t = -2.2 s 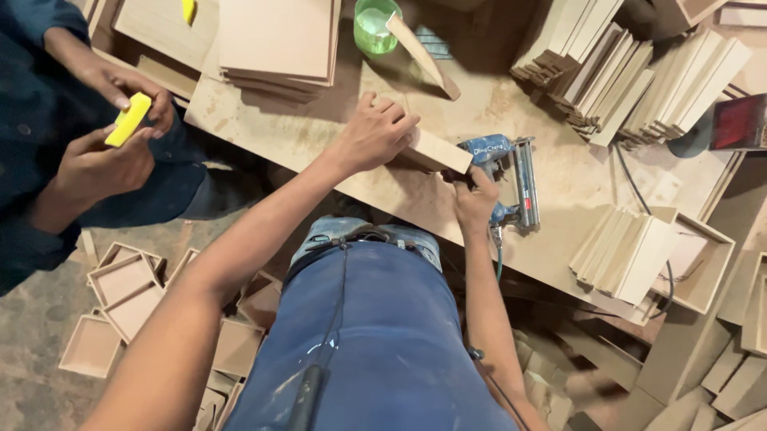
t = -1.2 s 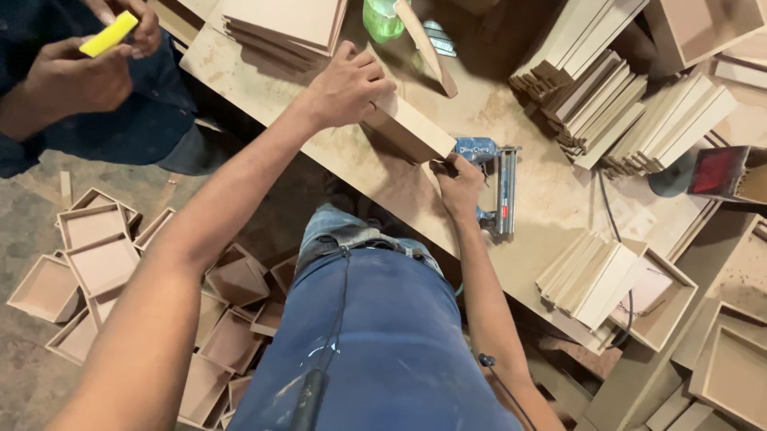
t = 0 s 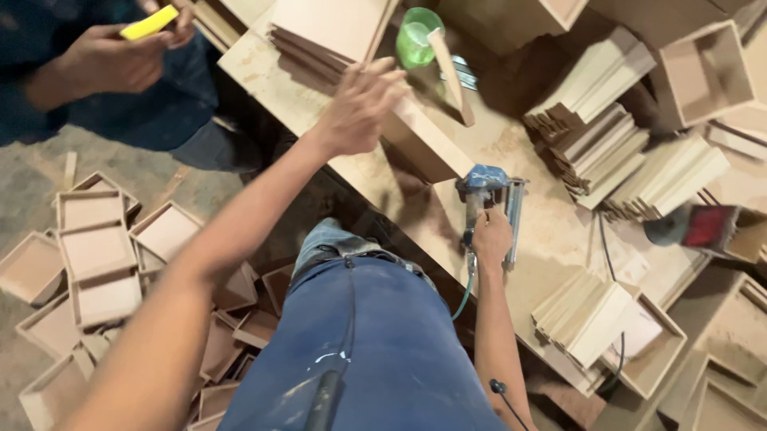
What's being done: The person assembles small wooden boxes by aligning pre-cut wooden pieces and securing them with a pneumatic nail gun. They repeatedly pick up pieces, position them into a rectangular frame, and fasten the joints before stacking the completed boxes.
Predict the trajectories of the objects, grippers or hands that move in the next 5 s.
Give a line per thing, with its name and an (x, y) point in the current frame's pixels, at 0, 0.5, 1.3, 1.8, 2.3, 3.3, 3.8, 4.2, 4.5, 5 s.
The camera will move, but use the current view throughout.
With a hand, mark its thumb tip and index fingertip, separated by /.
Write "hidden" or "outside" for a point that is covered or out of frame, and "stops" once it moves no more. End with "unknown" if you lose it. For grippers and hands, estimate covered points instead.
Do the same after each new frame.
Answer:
wooden box frame with base panel: (423, 144) (418, 129) stops
blue pneumatic nail gun: (493, 211) (483, 204) (482, 202) (542, 223) (536, 222) stops
grooved wooden side piece: hidden hidden hidden hidden (606, 113) (498, 189) (398, 119) (330, 100) (333, 106) (339, 92)
grooved wooden side piece: hidden hidden hidden hidden hidden (673, 168) (596, 219) (474, 189) (478, 191) (492, 206)
left hand: (371, 116)/(400, 88) (298, 227)/(292, 227) (339, 209)/(334, 213) (332, 223)/(327, 225) (389, 189)/(384, 185) (503, 182)/(513, 194) (394, 149)/(411, 115) (331, 114)/(341, 87) (330, 120)/(343, 95) (339, 113)/(351, 88)
right hand: (480, 209)/(483, 212) (566, 217)/(585, 213) (457, 214)/(482, 209) (527, 193)/(546, 202) (587, 82)/(595, 103) (637, 184)/(655, 200) (605, 242)/(629, 239) (479, 201)/(503, 188) (462, 193)/(482, 179) (455, 205)/(480, 189)

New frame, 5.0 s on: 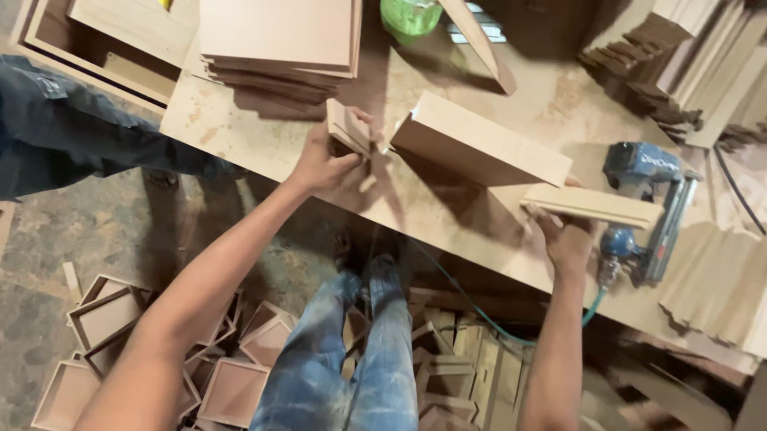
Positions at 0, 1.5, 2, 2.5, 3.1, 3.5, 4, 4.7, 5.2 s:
grooved wooden side piece: (349, 129) (393, 109) (398, 114) (399, 113) (396, 109) (392, 107) (390, 101) (402, 102) (393, 100)
grooved wooden side piece: (581, 205) (540, 203) (545, 196) (549, 196) (550, 189) (551, 183) (552, 177) (558, 181) (561, 175)
left hand: (357, 156)/(362, 119) (387, 134)/(406, 96) (387, 137)/(407, 98) (385, 136)/(409, 100) (385, 133)/(408, 96) (377, 128)/(406, 92) (376, 119)/(405, 83) (379, 122)/(407, 85) (385, 38)/(417, 61)
right hand: (529, 212)/(558, 184) (487, 202)/(510, 176) (480, 200)/(494, 181) (483, 202)/(495, 181) (480, 200)/(493, 175) (483, 197)/(485, 177) (486, 189)/(495, 166) (489, 194)/(498, 172) (607, 147)/(572, 124)

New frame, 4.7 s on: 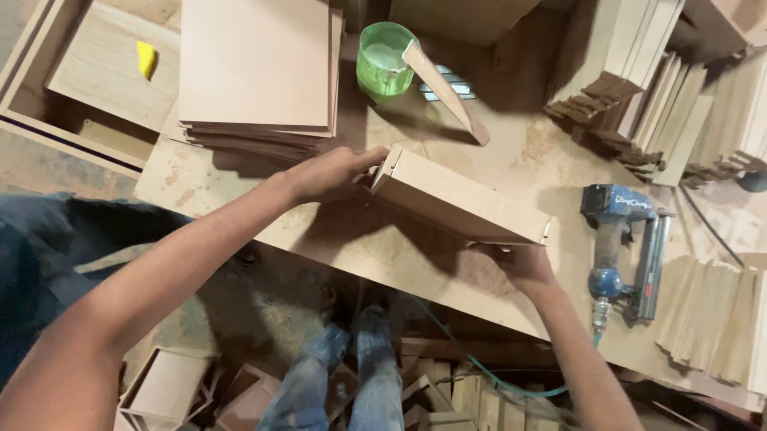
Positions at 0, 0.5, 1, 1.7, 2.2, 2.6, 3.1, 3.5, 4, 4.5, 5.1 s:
wooden box frame with base panel: (461, 200) (459, 199) (462, 190) (462, 196) (459, 179) (447, 171) (426, 147) (429, 160) (444, 159) (441, 163) (443, 168)
blue pneumatic nail gun: (624, 248) (624, 248) (624, 248) (624, 248) (624, 248) (624, 248) (624, 248) (624, 248) (624, 248) (624, 248) (654, 214)
grooved wooden side piece: (386, 170) (378, 172) (382, 159) (381, 166) (390, 157) (375, 141) hidden hidden hidden hidden hidden
grooved wooden side piece: (544, 233) (547, 231) (552, 226) (549, 232) (533, 194) (515, 186) (431, 124) (428, 144) (441, 146) stops
left hand: (365, 189)/(389, 154) (367, 118)/(398, 134) (402, 105)/(442, 157) (387, 103)/(450, 146) (380, 169)/(385, 140) (378, 160)/(382, 144) (388, 157)/(388, 163) (414, 189)/(406, 181) (493, 229)/(493, 220) (489, 228)/(491, 220) (468, 236)/(483, 226)
right hand: (479, 250)/(484, 228) (587, 203)/(550, 182) (592, 187)/(493, 167) (590, 190)/(495, 159) (505, 220)/(513, 186) (519, 221)/(541, 184) (441, 159)/(466, 114) (424, 161)/(434, 130) (512, 206)/(506, 179) (507, 203)/(507, 185) (578, 208)/(637, 179)

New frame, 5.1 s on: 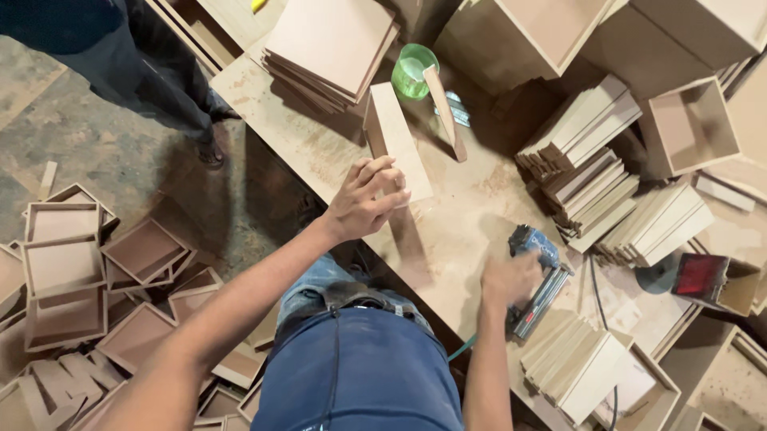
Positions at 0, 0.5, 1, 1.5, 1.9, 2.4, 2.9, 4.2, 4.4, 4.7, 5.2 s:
wooden box frame with base panel: (395, 146) (381, 151) (382, 150) (379, 149) (378, 147) (377, 149) (377, 149) (394, 168) (388, 165) (379, 154) (378, 154)
blue pneumatic nail gun: (536, 280) (528, 273) (454, 248) (451, 242) (453, 239) (461, 240) (495, 247) (475, 267) stops
grooved wooden side piece: (401, 141) (390, 148) (393, 146) (393, 145) (391, 143) (391, 144) (391, 145) (404, 163) (397, 160) (387, 152) (386, 152)
left hand: (394, 203)/(404, 197) (388, 198)/(392, 195) (385, 199)/(397, 191) (386, 194)/(396, 189) (387, 193)/(396, 188) (388, 197)/(395, 189) (404, 196)/(395, 194) (400, 152)/(417, 149) (389, 136)/(408, 124) (389, 218)/(386, 208) (391, 217)/(389, 206)
right hand: (491, 259)/(537, 255) (514, 272)/(517, 274) (447, 277)/(448, 258) (449, 273)/(449, 255) (451, 273)/(451, 250) (454, 268)/(453, 242) (474, 258)/(492, 246) (426, 216)/(429, 199) (413, 215)/(415, 202) stops

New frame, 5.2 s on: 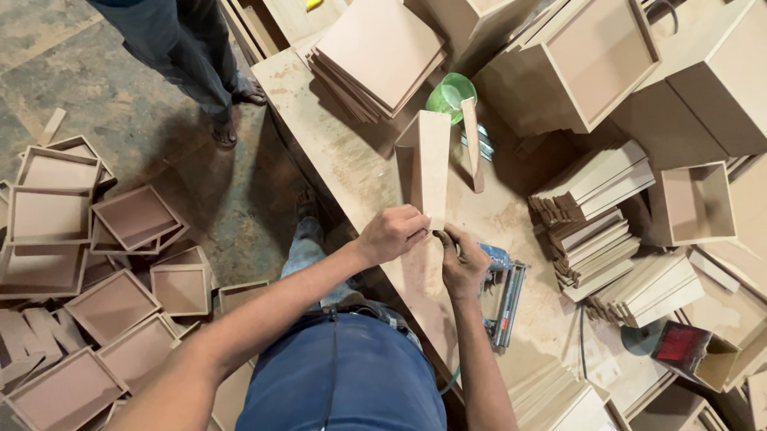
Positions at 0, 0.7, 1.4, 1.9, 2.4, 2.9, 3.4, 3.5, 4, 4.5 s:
blue pneumatic nail gun: (499, 295) (499, 295) (499, 295) (490, 292) (512, 304) (485, 279) stops
left hand: (426, 232)/(427, 221) (427, 230)/(425, 222) (426, 227)/(422, 221) (428, 225)/(423, 221) (417, 220)/(428, 216) (417, 216)/(426, 216) stops
right hand: (441, 231)/(446, 223) (442, 227)/(446, 220) (444, 235)/(448, 224) (463, 280)/(508, 282) (498, 323)/(502, 322) (476, 302)/(477, 288) (476, 301)/(480, 299) (475, 300)/(479, 298) (477, 303)/(484, 305) (480, 305)/(486, 304)

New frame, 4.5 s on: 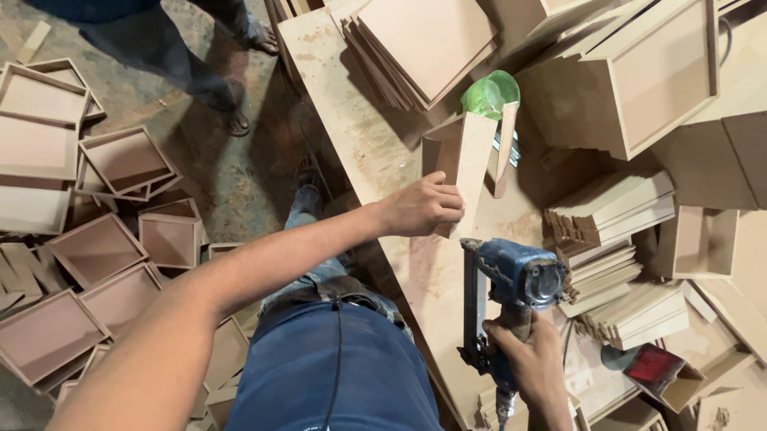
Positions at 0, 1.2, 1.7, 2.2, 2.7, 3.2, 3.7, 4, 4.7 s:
wooden box frame with base panel: (460, 169) (457, 192) (450, 184) (457, 183) stops
blue pneumatic nail gun: (511, 304) (493, 321) stops
left hand: (445, 219)/(454, 221) (408, 185)/(416, 148) (431, 175)/(429, 171) (436, 248)/(439, 238) stops
right hand: (492, 329)/(497, 327) (498, 239)/(477, 235) (437, 213)/(460, 207) (445, 250)/(454, 238) (448, 248)/(454, 239) (449, 252)/(455, 245) (441, 248)/(454, 247) (435, 247)/(452, 248) (449, 249)/(455, 242)

